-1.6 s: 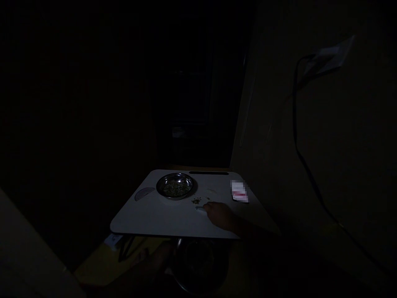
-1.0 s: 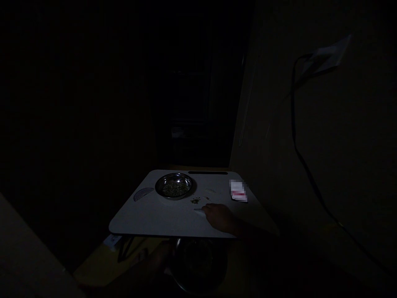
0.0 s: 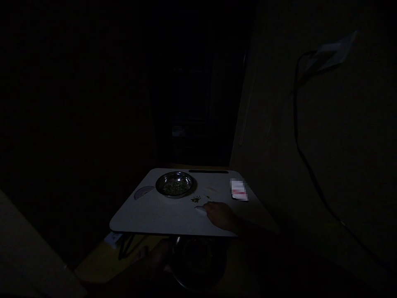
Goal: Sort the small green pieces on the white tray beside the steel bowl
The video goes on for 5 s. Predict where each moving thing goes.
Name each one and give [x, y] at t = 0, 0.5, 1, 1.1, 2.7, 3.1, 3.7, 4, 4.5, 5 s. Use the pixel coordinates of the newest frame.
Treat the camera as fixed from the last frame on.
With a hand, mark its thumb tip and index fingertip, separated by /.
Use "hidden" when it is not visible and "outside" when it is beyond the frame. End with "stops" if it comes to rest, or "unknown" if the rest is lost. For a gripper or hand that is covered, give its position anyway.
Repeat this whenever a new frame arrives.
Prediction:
small knife: [202, 209] [198, 209] [194, 228] [193, 230] [203, 200] [206, 202] [216, 197] stops
right hand: [209, 213]/[205, 212] [205, 213]/[201, 211] [202, 236]/[196, 232] [202, 238]/[196, 234] [211, 203]/[207, 201] [214, 207]/[209, 204] [223, 201]/[221, 199] stops

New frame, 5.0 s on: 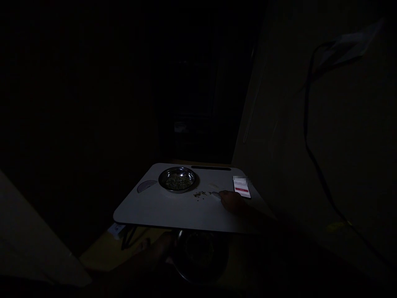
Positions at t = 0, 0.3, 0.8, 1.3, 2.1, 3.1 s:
right hand: [224, 198]/[221, 197] [224, 198]/[222, 197] [224, 199]/[222, 197] [224, 197]/[221, 196] [225, 190]/[221, 189] [228, 194]/[223, 193]

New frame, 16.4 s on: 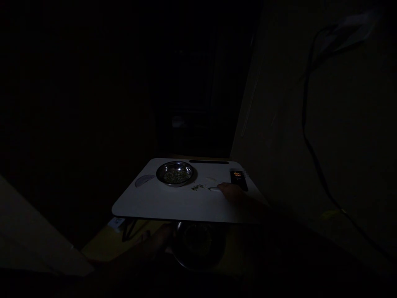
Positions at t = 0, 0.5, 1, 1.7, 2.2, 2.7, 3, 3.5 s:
small knife: [215, 189] [213, 191] [206, 199] [191, 213] [209, 193] [215, 191] [212, 191] [211, 186]
right hand: [225, 191]/[217, 189] [223, 195]/[216, 192] [213, 203]/[209, 202] [199, 218]/[195, 218] [215, 195]/[212, 195] [220, 191]/[219, 193] [217, 192]/[216, 193] [214, 188]/[214, 189]

